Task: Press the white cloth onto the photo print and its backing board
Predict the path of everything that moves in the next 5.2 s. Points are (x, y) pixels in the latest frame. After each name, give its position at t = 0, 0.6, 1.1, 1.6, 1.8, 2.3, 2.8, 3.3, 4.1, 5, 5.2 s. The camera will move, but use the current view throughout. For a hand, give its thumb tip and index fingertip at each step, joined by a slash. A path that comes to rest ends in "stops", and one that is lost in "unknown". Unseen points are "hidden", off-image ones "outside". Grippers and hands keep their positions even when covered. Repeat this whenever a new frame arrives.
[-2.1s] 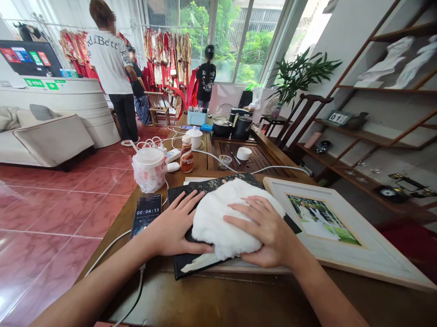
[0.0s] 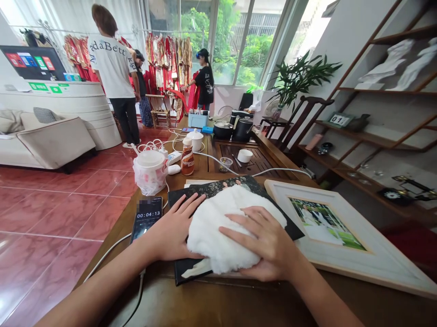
white cloth: (232, 227) (241, 219) (239, 222) (238, 223) (244, 218) (247, 216) (246, 217) (247, 214) (259, 202) (256, 203) (252, 205)
right hand: (233, 260)/(221, 228) (238, 251)/(228, 221) (237, 255)/(226, 224) (236, 257)/(225, 225) (236, 250)/(228, 220) (238, 248)/(231, 219) (239, 248)/(230, 219) (241, 244)/(231, 217) (244, 222)/(240, 198) (244, 223)/(238, 200) (243, 227)/(235, 204)

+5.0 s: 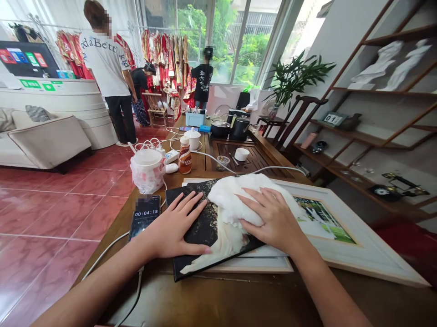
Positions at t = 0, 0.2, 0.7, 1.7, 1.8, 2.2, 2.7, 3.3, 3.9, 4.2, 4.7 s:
white cloth: (253, 200) (248, 202) (251, 201) (247, 203) (242, 208) (242, 209) (244, 209) (248, 206) (240, 214) (246, 208) (240, 213)
right hand: (241, 220)/(235, 198) (239, 223)/(232, 201) (242, 222)/(234, 199) (239, 226)/(230, 203) (239, 229)/(228, 206) (240, 232)/(228, 207) (244, 234)/(230, 209) (245, 230)/(233, 206) (243, 240)/(227, 214) (245, 233)/(231, 209) (241, 240)/(226, 214)

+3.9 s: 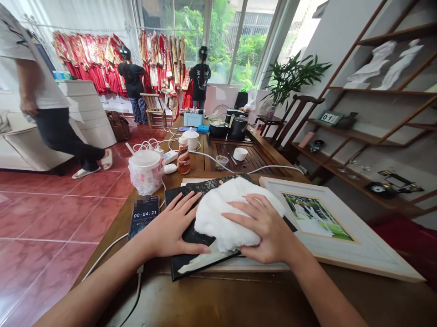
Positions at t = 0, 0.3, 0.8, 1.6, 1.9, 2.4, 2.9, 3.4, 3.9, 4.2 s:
white cloth: (238, 213) (244, 207) (238, 212) (243, 208) (246, 206) (249, 204) (247, 206) (242, 210) (234, 216) (243, 208)

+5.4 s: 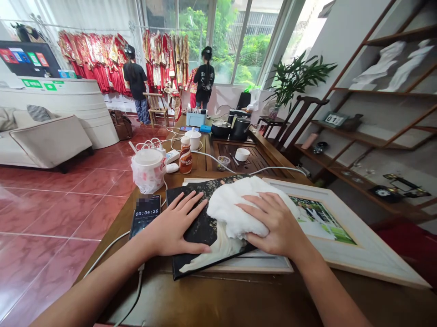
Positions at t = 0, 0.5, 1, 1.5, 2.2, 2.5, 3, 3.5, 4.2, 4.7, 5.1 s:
white cloth: (253, 205) (251, 206) (248, 210) (242, 214) (246, 209) (233, 222) (235, 220) (236, 218) (246, 209) (246, 212) (249, 208)
right hand: (244, 234)/(234, 210) (244, 233)/(233, 210) (244, 236)/(231, 213) (242, 242)/(228, 217) (243, 239)/(230, 214) (238, 250)/(222, 222) (238, 249)/(223, 221) (240, 248)/(224, 221) (243, 238)/(231, 213) (243, 241)/(230, 213) (243, 237)/(232, 211)

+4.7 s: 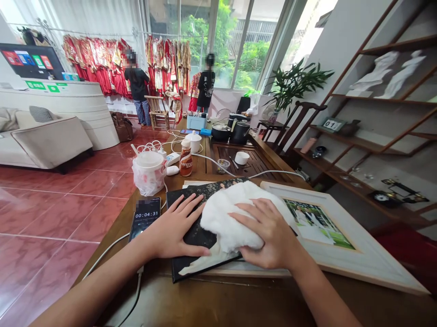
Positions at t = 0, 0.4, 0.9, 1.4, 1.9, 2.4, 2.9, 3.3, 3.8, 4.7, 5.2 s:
white cloth: (245, 214) (249, 211) (247, 212) (239, 220) (236, 222) (239, 220) (239, 220) (238, 220) (238, 221) (240, 220) (245, 213)

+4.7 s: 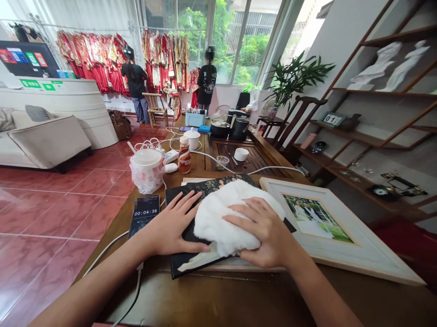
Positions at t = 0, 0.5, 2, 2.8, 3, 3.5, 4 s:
white cloth: (238, 216) (243, 209) (325, 222) (338, 234) stops
left hand: (209, 255)/(210, 201) (209, 253)/(212, 202) (181, 196)/(188, 186) (183, 197)/(186, 187) (184, 197)/(186, 187) (183, 197)/(187, 187) (184, 197)/(188, 192)
right hand: (239, 245)/(224, 219) (241, 238)/(228, 214) (305, 216)/(302, 202) (216, 263)/(206, 228) (208, 265)/(201, 225) (207, 263)/(200, 225) (215, 250)/(196, 234)

